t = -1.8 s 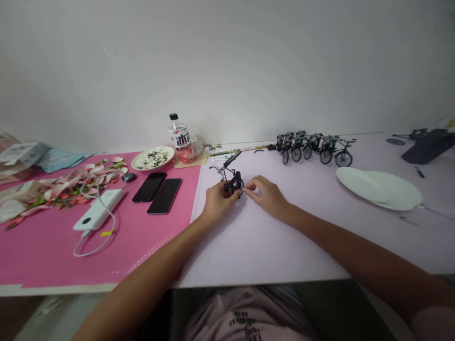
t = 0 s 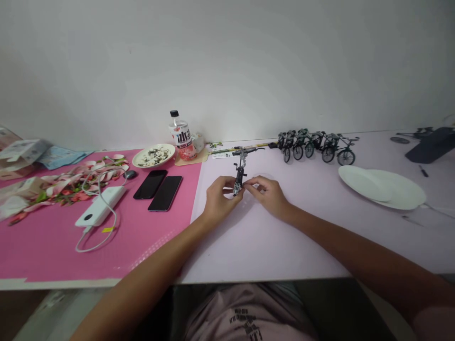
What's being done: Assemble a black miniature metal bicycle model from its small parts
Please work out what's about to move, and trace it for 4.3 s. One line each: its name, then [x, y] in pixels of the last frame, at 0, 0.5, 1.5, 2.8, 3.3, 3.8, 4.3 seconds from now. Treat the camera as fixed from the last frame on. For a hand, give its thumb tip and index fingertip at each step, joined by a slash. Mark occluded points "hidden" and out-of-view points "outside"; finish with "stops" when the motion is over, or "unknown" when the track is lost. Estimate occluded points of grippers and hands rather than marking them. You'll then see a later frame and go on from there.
left hand: [243, 191]/[237, 184] [235, 194]/[236, 184] [238, 194]/[239, 186] [240, 195]/[239, 195] [243, 191]/[238, 195] [242, 190]/[238, 188] [240, 187]/[235, 185]

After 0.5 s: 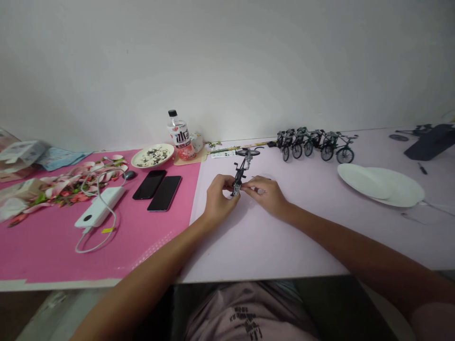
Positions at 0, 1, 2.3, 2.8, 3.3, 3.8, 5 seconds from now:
left hand: [234, 193]/[235, 184] [237, 193]/[238, 185] [240, 194]/[239, 194] [242, 190]/[237, 194] [241, 189]/[238, 188] [239, 187]/[234, 185] [241, 188]/[234, 185]

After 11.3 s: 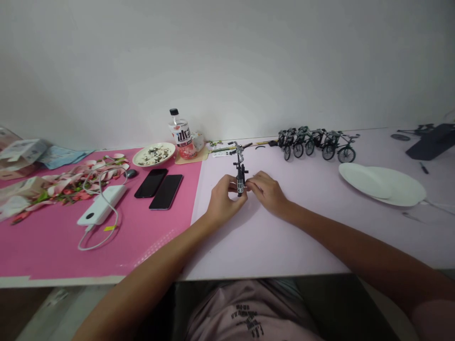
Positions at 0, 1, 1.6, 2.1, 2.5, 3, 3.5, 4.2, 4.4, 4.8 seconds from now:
black miniature bicycle model: [240, 170] [241, 174] [238, 172] [234, 169] [239, 169] [242, 167] [239, 169] [230, 167] [231, 166] [240, 172]
left hand: [245, 192]/[239, 187] [245, 191]/[242, 188] [241, 188]/[238, 187] [237, 186]/[236, 184] [239, 189]/[240, 181] [238, 180]/[231, 175] [243, 180]/[241, 184] [236, 176]/[234, 181] [236, 176]/[235, 182] [245, 184]/[240, 189]
right hand: [248, 184]/[245, 191] [252, 185]/[251, 184] [246, 182]/[247, 182] [242, 188]/[239, 181] [242, 187]/[240, 183] [245, 183]/[241, 180] [241, 188]/[239, 183] [242, 188]/[246, 178] [241, 188]/[246, 179] [247, 179]/[246, 176]

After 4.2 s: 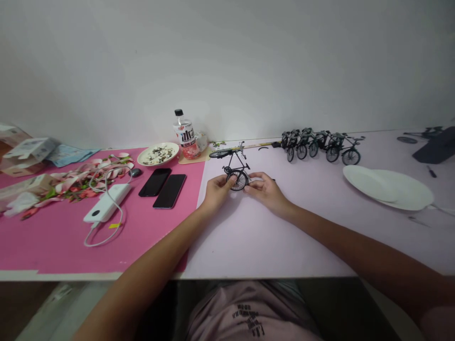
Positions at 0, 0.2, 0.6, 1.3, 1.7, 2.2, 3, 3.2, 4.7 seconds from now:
black miniature bicycle model: [233, 168] [234, 167] [243, 172] [249, 177] [240, 171] [220, 160] [211, 160] [213, 161] [227, 165]
left hand: [239, 176]/[237, 182] [239, 176]/[237, 182] [247, 184]/[243, 190] [252, 189]/[246, 195] [244, 180]/[240, 186] [227, 170]/[224, 174] [216, 166]/[215, 170] [219, 167]/[217, 173] [232, 175]/[229, 180]
right hand: [245, 188]/[249, 178] [244, 189]/[249, 180] [249, 179]/[248, 176] [249, 183]/[250, 182] [261, 169]/[253, 172] [259, 177]/[257, 178] [268, 169]/[264, 170] [270, 167]/[265, 169] [244, 197]/[237, 197]

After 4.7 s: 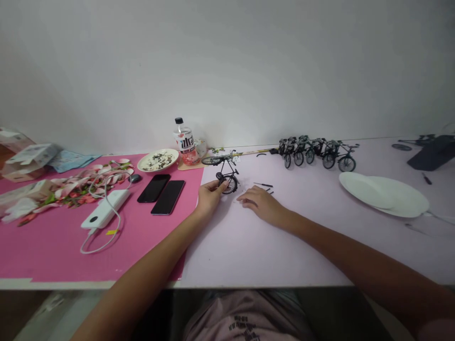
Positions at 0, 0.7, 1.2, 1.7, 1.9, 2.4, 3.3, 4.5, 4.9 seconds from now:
black miniature bicycle model: [225, 171] [223, 170] [230, 171] [233, 173] [235, 173] [234, 173] [233, 174] [233, 177] [229, 176]
left hand: [230, 181]/[227, 186] [232, 182]/[220, 196] [238, 187]/[236, 188] [241, 189]/[237, 187] [241, 189]/[238, 187] [241, 190]/[239, 189] [242, 189]/[231, 199] [239, 188]/[237, 193] [236, 185]/[231, 192]
right hand: [242, 203]/[236, 204] [245, 192]/[242, 193] [243, 189]/[244, 193] [244, 188]/[243, 192] [243, 189]/[242, 193] [244, 189]/[243, 194] [244, 188]/[252, 197] [247, 185]/[247, 188] [259, 171]/[257, 175]

